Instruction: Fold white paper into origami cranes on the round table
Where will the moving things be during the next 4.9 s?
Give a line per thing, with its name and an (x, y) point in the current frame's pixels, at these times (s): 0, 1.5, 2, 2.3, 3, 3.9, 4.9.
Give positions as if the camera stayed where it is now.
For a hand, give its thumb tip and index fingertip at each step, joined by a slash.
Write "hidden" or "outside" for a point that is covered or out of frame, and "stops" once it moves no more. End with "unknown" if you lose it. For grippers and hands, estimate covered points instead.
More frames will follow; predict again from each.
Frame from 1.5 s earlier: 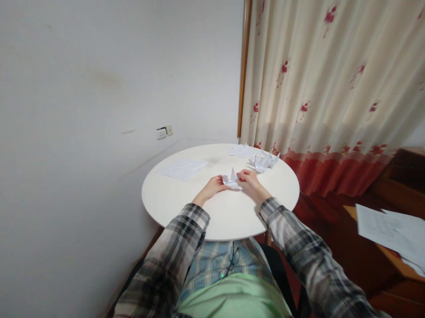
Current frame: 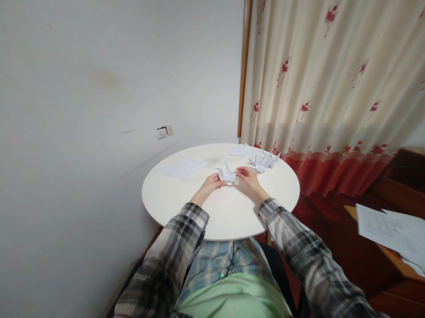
right hand: (236, 174)/(236, 171) (239, 170)/(238, 172) (233, 178)/(232, 177) (234, 179)/(233, 180) (236, 182)/(235, 183) stops

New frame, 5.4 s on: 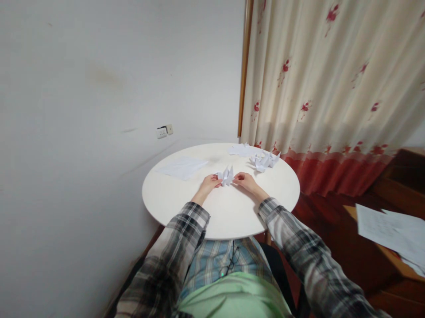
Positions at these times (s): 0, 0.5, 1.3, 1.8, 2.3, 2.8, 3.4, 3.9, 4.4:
white origami crane: (227, 178) (228, 178) (227, 179) (227, 179) (229, 174) (246, 162) (247, 166) (252, 166) (252, 166)
left hand: (225, 180)/(221, 179) (223, 180)/(221, 179) (220, 180)/(219, 179) (221, 179)/(218, 179) (220, 179)/(218, 178) (220, 180)/(219, 179) (219, 179)/(219, 179) (211, 178)/(213, 173) (192, 179)/(191, 179)
right hand: (234, 181)/(234, 180) (234, 178)/(234, 176) (235, 182)/(237, 183) (235, 182)/(237, 183) (237, 176)/(238, 177) (252, 166)/(253, 166) (253, 165)/(254, 167) (248, 165)/(247, 166) (240, 183)/(237, 181)

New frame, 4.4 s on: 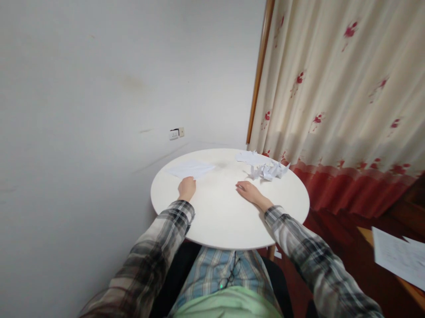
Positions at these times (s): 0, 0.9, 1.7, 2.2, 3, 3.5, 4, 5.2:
square white paper sheet: (192, 170) (194, 174) (223, 202) (225, 205) (223, 203) (221, 206) (222, 204) (225, 198)
left hand: (195, 181)/(194, 181) (206, 180)/(206, 180) (226, 198)/(229, 198) (222, 195)/(221, 187) (226, 188)/(229, 183) (212, 186)/(214, 181) (200, 179)/(201, 180) (223, 192)/(224, 186)
right hand: (238, 189)/(236, 187) (240, 189)/(238, 186) (239, 185)/(233, 183) (228, 195)/(227, 187) (226, 195)/(226, 186) unknown

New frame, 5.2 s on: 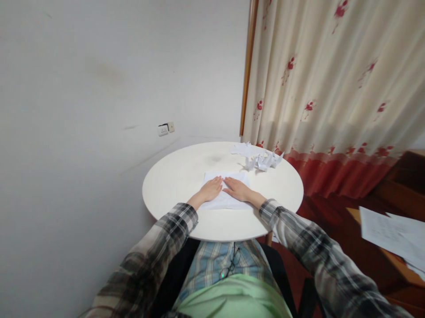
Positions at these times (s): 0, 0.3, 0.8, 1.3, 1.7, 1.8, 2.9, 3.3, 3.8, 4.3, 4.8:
square white paper sheet: (225, 192) (224, 192) (225, 193) (224, 192) (225, 192) (225, 192) (224, 183) stops
left hand: (222, 186)/(223, 180) (217, 183)/(214, 177) (207, 182)/(206, 177) (204, 180)/(204, 178) (209, 182)/(207, 178) (210, 183)/(207, 178) (206, 176)/(203, 168) (212, 185)/(213, 178) (212, 185)/(212, 180) stops
right hand: (224, 190)/(223, 180) (224, 190)/(227, 180) (237, 185)/(240, 177) (242, 181)/(244, 179) (241, 181)/(245, 180) (241, 182)/(244, 178) (240, 182)/(241, 173) (240, 183)/(241, 178) stops

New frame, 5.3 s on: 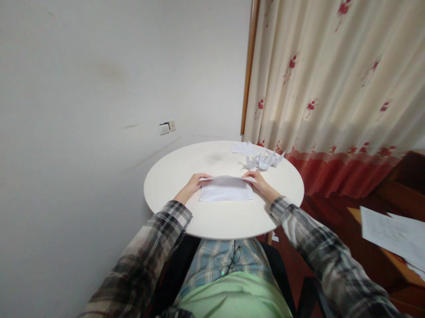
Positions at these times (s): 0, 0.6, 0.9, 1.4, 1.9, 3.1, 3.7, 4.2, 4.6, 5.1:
left hand: (212, 181)/(213, 179) (210, 182)/(211, 179) (206, 175)/(209, 176) (212, 179)/(211, 176) (211, 180)/(211, 176) (207, 182)/(212, 180) (217, 183)/(218, 184) (223, 184)/(227, 182) (229, 189)/(230, 181) (229, 189)/(229, 180)

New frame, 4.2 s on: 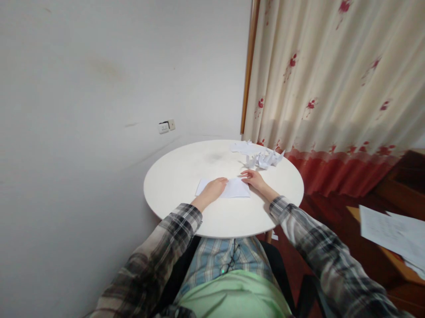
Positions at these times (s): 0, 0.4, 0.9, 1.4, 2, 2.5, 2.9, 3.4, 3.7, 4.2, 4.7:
right hand: (242, 181)/(242, 175) (243, 180)/(239, 178) (234, 183)/(231, 184) (228, 187)/(227, 178) (238, 177)/(237, 177) (243, 174)/(247, 169) (245, 172)/(250, 166) (237, 181)/(239, 171) (236, 184)/(235, 173) (232, 186)/(229, 182) (233, 190)/(231, 189)

